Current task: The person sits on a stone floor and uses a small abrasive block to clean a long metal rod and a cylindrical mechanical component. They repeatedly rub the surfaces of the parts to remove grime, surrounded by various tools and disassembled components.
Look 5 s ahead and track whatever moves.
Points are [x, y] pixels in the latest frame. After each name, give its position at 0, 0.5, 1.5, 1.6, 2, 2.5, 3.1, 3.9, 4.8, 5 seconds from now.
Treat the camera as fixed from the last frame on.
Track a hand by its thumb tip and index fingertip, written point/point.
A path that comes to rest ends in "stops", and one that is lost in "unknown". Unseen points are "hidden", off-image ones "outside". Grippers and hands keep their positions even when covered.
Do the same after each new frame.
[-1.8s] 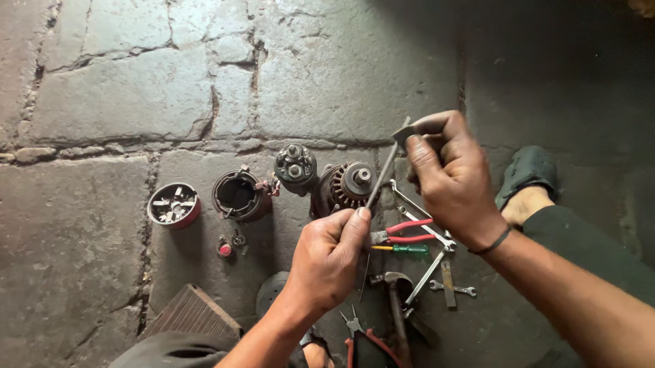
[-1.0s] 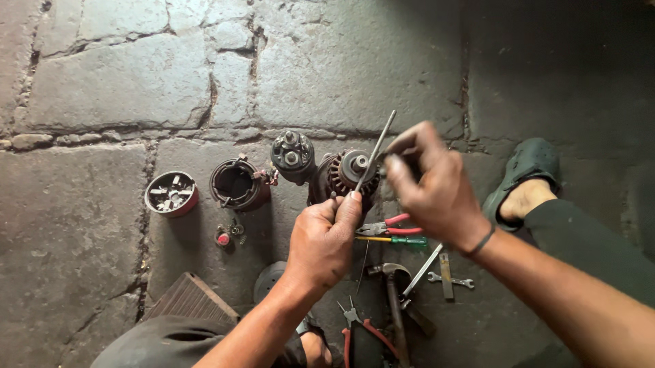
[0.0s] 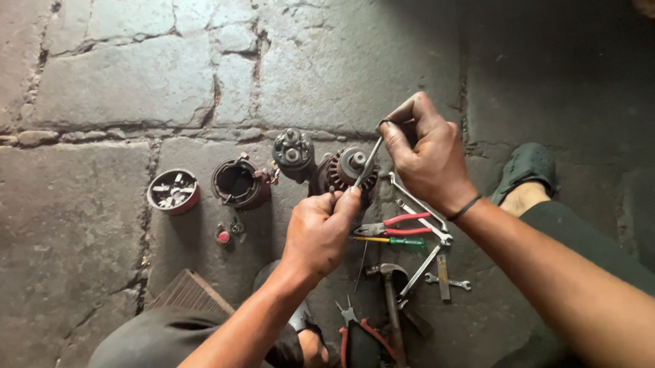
long thin metal rod: [366, 168] [364, 165] [358, 160] [380, 130] [357, 159] [362, 155] [359, 154] [353, 167] [361, 154] [357, 157]
small dark abrasive block: [394, 127] [386, 130] [384, 139] [362, 168] [374, 147] [394, 124] [395, 110] [366, 158] [394, 115] [368, 142]
left hand: [354, 193]/[351, 222] [352, 189]/[352, 219] [350, 181]/[350, 172] [351, 178]/[351, 173] [351, 177]/[351, 174] [350, 176]/[349, 174] [345, 176]/[341, 191] [349, 179]/[349, 181] [351, 177]/[348, 169] [350, 180]/[351, 171]
right hand: [386, 125]/[397, 125] [382, 132]/[390, 132] [374, 139]/[367, 132] [353, 163]/[348, 152] [364, 144]/[357, 136] [381, 119]/[375, 112] [387, 102]/[381, 95] [359, 154]/[355, 141] [383, 109]/[377, 101] [361, 144]/[354, 132]

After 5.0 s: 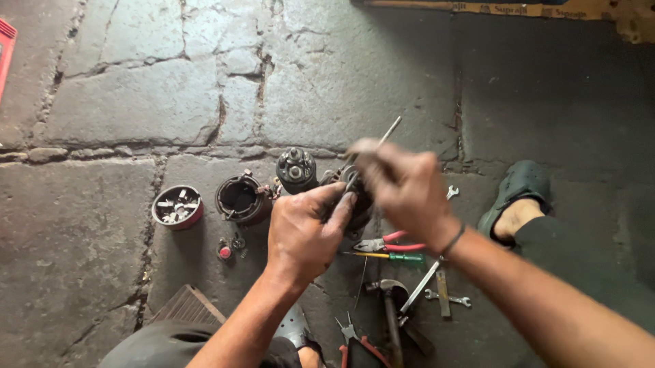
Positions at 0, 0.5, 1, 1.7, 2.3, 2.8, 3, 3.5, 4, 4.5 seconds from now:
long thin metal rod: [358, 175] [361, 173] [357, 174] [359, 170] [362, 170] [383, 144] [361, 170] [359, 179] [360, 176] [362, 174]
small dark abrasive block: [368, 162] [392, 141] [373, 161] [380, 145] [387, 133] [364, 175] [396, 129] [373, 169] [377, 153] [396, 138]
left hand: [351, 196]/[352, 188] [351, 194]/[351, 181] [352, 194]/[351, 181] [352, 198]/[356, 193] [353, 197]/[342, 201] [353, 197]/[347, 200] [351, 197]/[347, 202] [352, 197]/[348, 193] [349, 195]/[350, 196] [347, 193]/[347, 199]
right hand: [362, 163]/[355, 152] [382, 136]/[376, 129] [364, 157]/[360, 150] [373, 144]/[368, 137] [386, 134]/[384, 121] [356, 174]/[350, 163] [388, 127]/[380, 119] [365, 166]/[356, 155] [371, 153]/[363, 142] [386, 134]/[378, 126]

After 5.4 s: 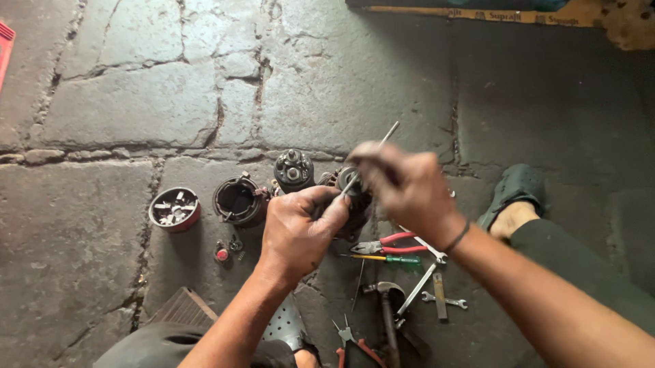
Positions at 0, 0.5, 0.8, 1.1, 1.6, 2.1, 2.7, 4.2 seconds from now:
long thin metal rod: [354, 181] [358, 172] [357, 173] [361, 172] [362, 173] [364, 172] [363, 173] [374, 155]
small dark abrasive block: [370, 166] [393, 137] [396, 135] [411, 136] [420, 165] [429, 171] [421, 178] [346, 177]
right hand: [361, 167]/[355, 155] [380, 135]/[377, 125] [383, 136]/[380, 125] [404, 148]/[415, 118] [427, 150]/[410, 156] [439, 155]/[420, 167] [441, 171]/[403, 164] [372, 204]/[346, 186]

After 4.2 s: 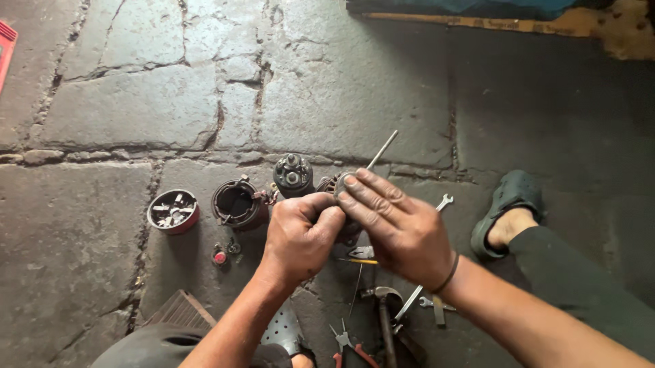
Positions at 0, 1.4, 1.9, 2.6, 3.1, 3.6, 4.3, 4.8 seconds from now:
long thin metal rod: [372, 163] [374, 156] [353, 184] [354, 190] [351, 189] [357, 182] [353, 182] [371, 162]
left hand: [341, 206]/[351, 214] [341, 208]/[346, 202] [338, 209]/[339, 194] [340, 211]/[341, 195] [341, 209]/[342, 198] [342, 210]/[341, 201] [337, 214]/[344, 201] [342, 218]/[350, 201]
right hand: [371, 211]/[344, 193] [379, 217]/[345, 186] [386, 201]/[369, 156] [387, 203]/[365, 168] [388, 201]/[360, 171] [393, 200]/[380, 154] [391, 197]/[367, 148] [383, 219]/[341, 191]

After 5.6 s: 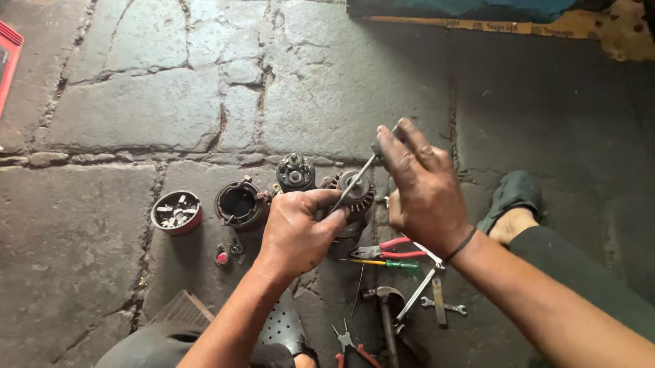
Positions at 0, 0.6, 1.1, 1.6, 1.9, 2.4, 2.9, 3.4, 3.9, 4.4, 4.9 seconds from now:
long thin metal rod: [356, 179] [353, 182] [347, 189] [353, 181] [381, 142] [356, 177] [373, 152] [356, 177] [375, 150] [362, 171] [363, 172]
small dark abrasive block: [385, 146] [380, 153] [363, 170] [377, 154] [362, 170] [395, 135] [360, 178] [392, 133] [364, 174] [417, 156] [415, 166]
left hand: [344, 212]/[350, 197] [341, 212]/[350, 199] [341, 212]/[349, 197] [341, 214]/[347, 194] [343, 212]/[350, 196] [343, 209]/[348, 197] [349, 211]/[349, 199] [350, 204]/[348, 204] stops
right hand: [403, 185]/[383, 133] [397, 183]/[370, 141] [381, 212]/[352, 170] [394, 197]/[361, 156] [382, 209]/[346, 176] [398, 185]/[381, 131] [377, 222]/[344, 185] [399, 188]/[375, 136] [382, 219]/[349, 178] [438, 145]/[424, 130] [439, 152]/[422, 138]

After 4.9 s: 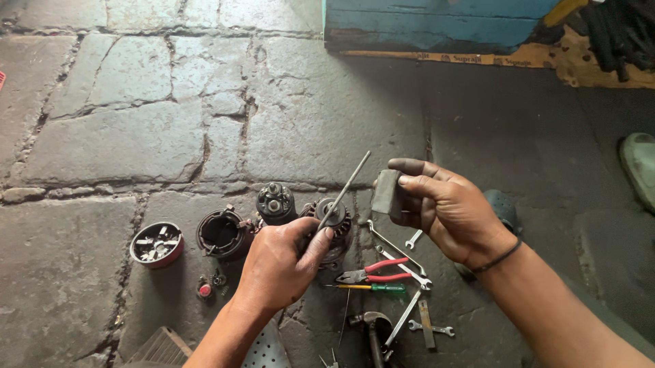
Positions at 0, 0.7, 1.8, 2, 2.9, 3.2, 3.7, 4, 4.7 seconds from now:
small dark abrasive block: [387, 192] [384, 174] [363, 179] [364, 181] [373, 162] [375, 162] [352, 194] [376, 167] [370, 168]
right hand: [407, 178]/[392, 166] [374, 176]/[376, 173] [352, 183]/[352, 181] [348, 186]/[347, 184] [357, 162]/[356, 160] [362, 160]/[360, 157] [341, 197]/[339, 191] [362, 167]/[362, 163] [356, 167]/[355, 161]

